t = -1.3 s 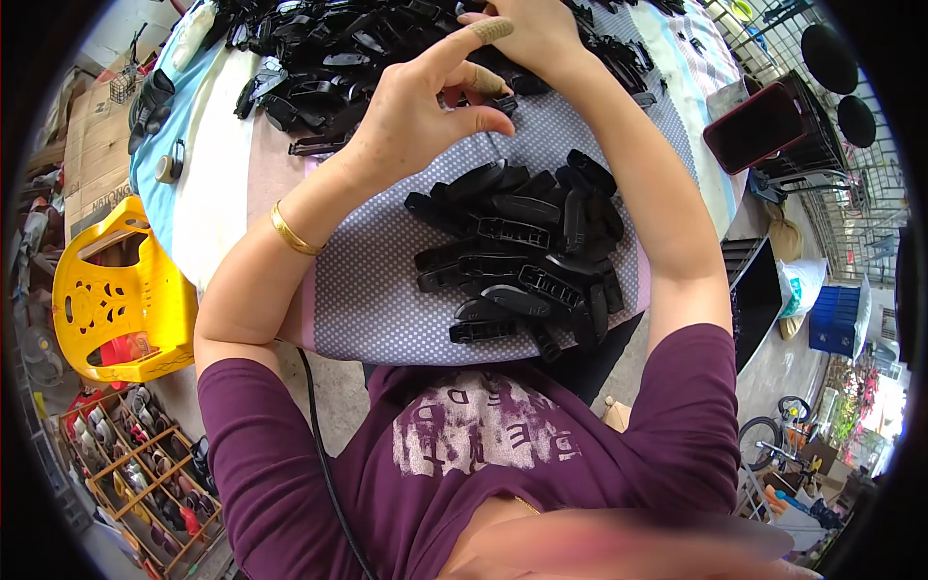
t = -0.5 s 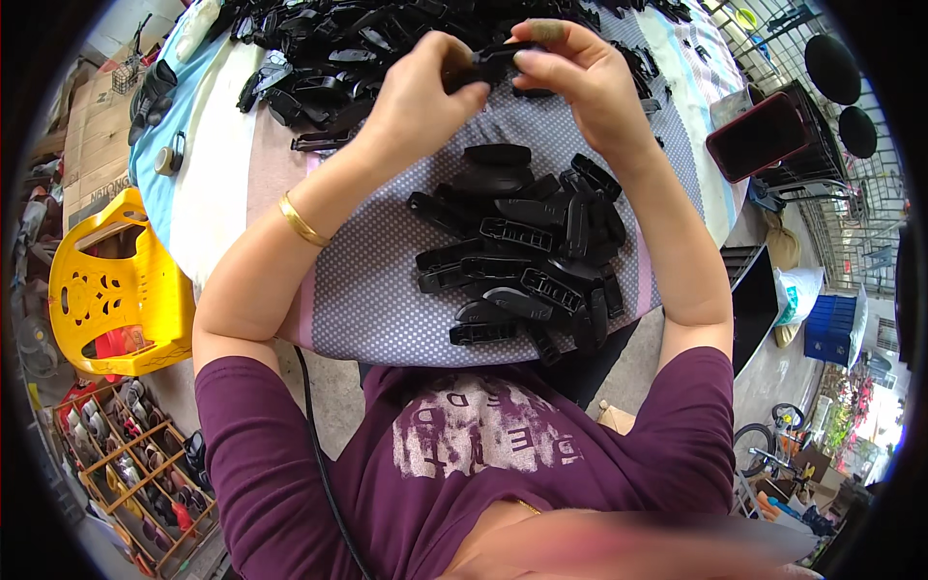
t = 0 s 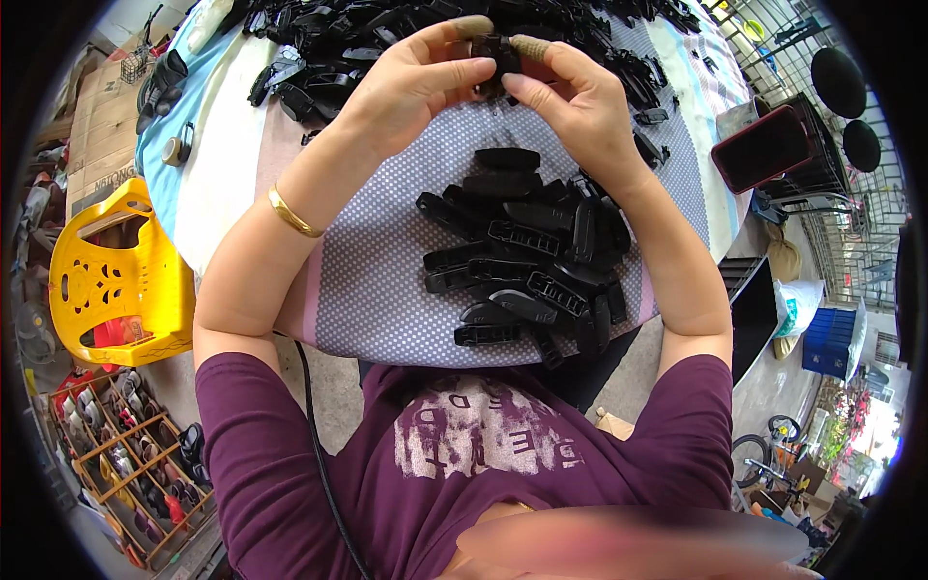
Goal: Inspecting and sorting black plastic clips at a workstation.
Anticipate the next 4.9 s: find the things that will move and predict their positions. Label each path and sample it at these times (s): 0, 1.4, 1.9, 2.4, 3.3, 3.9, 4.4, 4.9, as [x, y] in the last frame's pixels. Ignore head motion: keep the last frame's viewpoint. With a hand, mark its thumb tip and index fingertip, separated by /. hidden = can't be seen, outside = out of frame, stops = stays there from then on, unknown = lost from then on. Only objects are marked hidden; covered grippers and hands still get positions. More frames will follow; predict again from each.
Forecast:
black plastic clip: [493, 61] [509, 144] [509, 144] [509, 144] [509, 144] [509, 144] [509, 144] hidden
black plastic clip: hidden [493, 84] [497, 81] [491, 47] [481, 32] [484, 45] [492, 65] [484, 146]
left hand: [484, 63]/[488, 36] [476, 104]/[486, 79] [484, 93]/[485, 69] [482, 56]/[476, 40] [457, 44]/[459, 22] [460, 38]/[469, 16] [481, 54]/[492, 35] [499, 110]/[515, 91]
right hand: [509, 89]/[506, 50] [516, 93]/[507, 75] [468, 4]/outside [543, 8]/outside [500, 51]/[497, 23] [489, 65]/[496, 30] [502, 101]/[492, 82] outside

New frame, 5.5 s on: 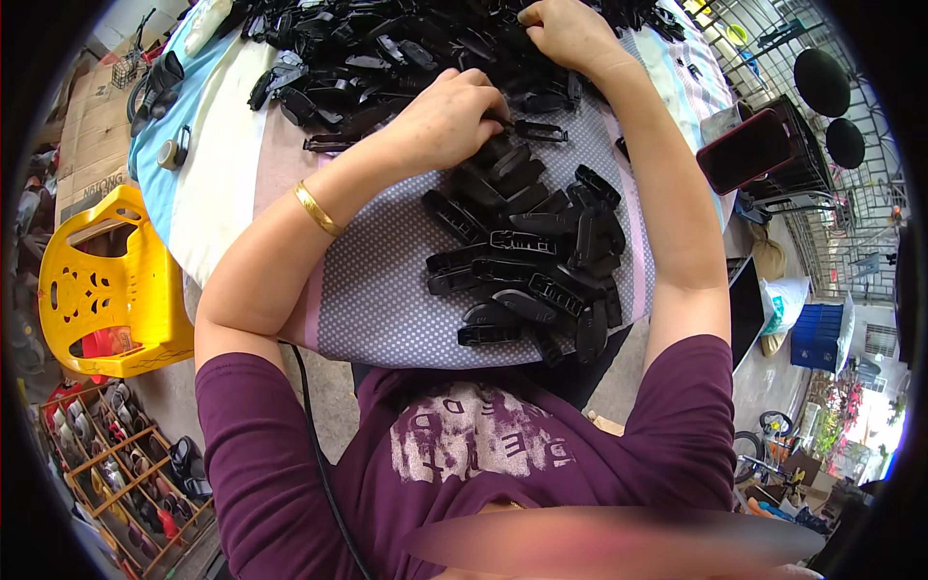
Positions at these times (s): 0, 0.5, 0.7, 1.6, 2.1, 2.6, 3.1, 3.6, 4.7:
black plastic clip: [500, 119] [486, 112] [495, 110] [492, 76] [488, 73] [499, 79] [521, 160] [501, 165] hidden
black plastic clip: hidden hidden hidden hidden hidden hidden hidden [529, 86] [519, 68]
left hand: [491, 125]/[498, 105] [493, 122]/[503, 95] [494, 120]/[501, 93] [480, 80]/[487, 46] [478, 66]/[486, 29] [478, 69]/[493, 32] [519, 166]/[542, 127] [517, 106]/[526, 72] [501, 64]/[504, 41]
right hand: [531, 28]/[529, 26] [487, 7]/outside [501, 7]/outside [517, 71]/[503, 71] [503, 79]/[499, 72] [496, 103]/[501, 83] [542, 149]/[541, 122] [569, 60]/[562, 38] [513, 88]/[526, 66]

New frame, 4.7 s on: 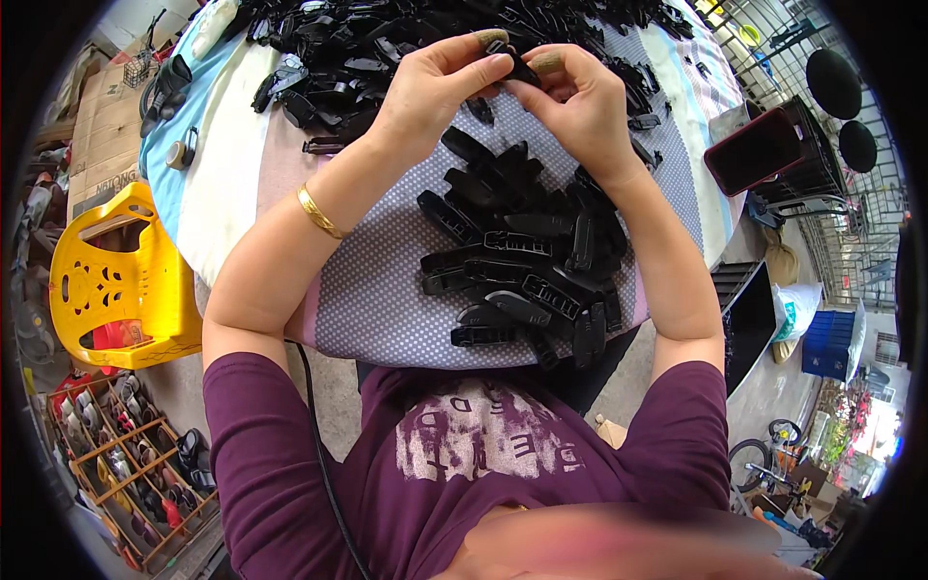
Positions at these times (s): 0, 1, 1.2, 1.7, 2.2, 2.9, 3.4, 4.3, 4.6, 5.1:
black plastic clip: [513, 65] [547, 155] [553, 172] [553, 172] [553, 172] hidden hidden hidden hidden hidden
black plastic clip: hidden hidden [575, 63] [507, 68] [507, 63] [508, 71] [539, 163] hidden hidden hidden
black plastic clip: hidden hidden hidden hidden hidden hidden hidden [519, 125] [509, 103] [512, 104]
left hand: [496, 62]/[500, 39] [541, 238]/[567, 198] [527, 128]/[532, 111] [496, 88]/[496, 51] [495, 70]/[491, 46] [487, 60]/[502, 35] [536, 189]/[568, 142] [519, 138]/[523, 109] [516, 115]/[510, 92] [513, 105]/[504, 85]
right hand: [509, 86]/[523, 64] [503, 90]/[501, 64] [561, 82]/[557, 59] [520, 90]/[524, 69] [526, 68]/[509, 48] [497, 101]/[498, 89] [496, 121]/[486, 95] [486, 1]/outside [504, 1]/outside [566, 39]/[555, 1]

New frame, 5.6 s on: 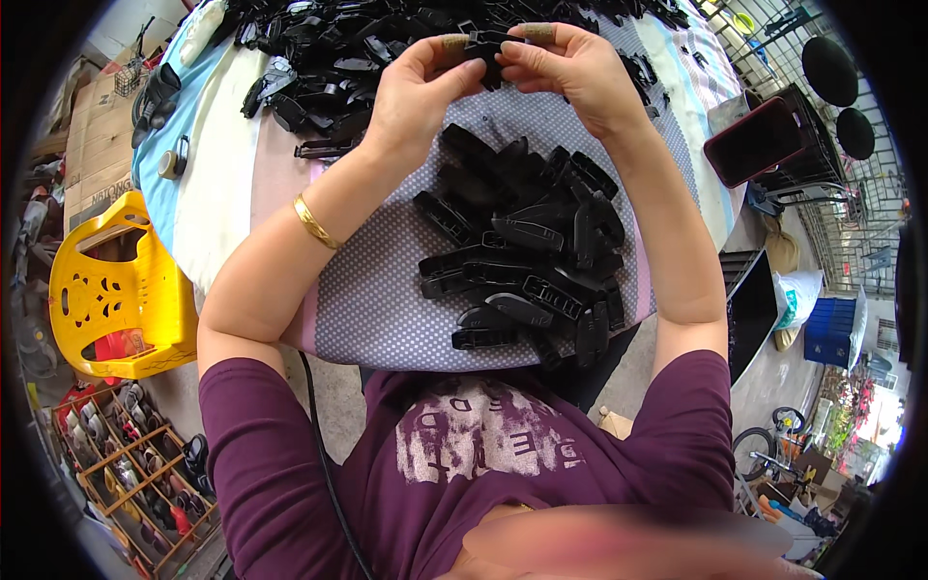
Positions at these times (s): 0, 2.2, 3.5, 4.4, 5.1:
black plastic clip: hidden [480, 63] [498, 61] [514, 129] hidden
left hand: [479, 66]/[475, 48] [483, 67]/[469, 50] [479, 50]/[499, 31] [518, 152]/[537, 94] [455, 46]/[461, 12]
right hand: [511, 50]/[503, 41] [485, 24]/[486, 3] [491, 85]/[501, 84] [520, 36]/[527, 24] [533, 69]/[523, 53]

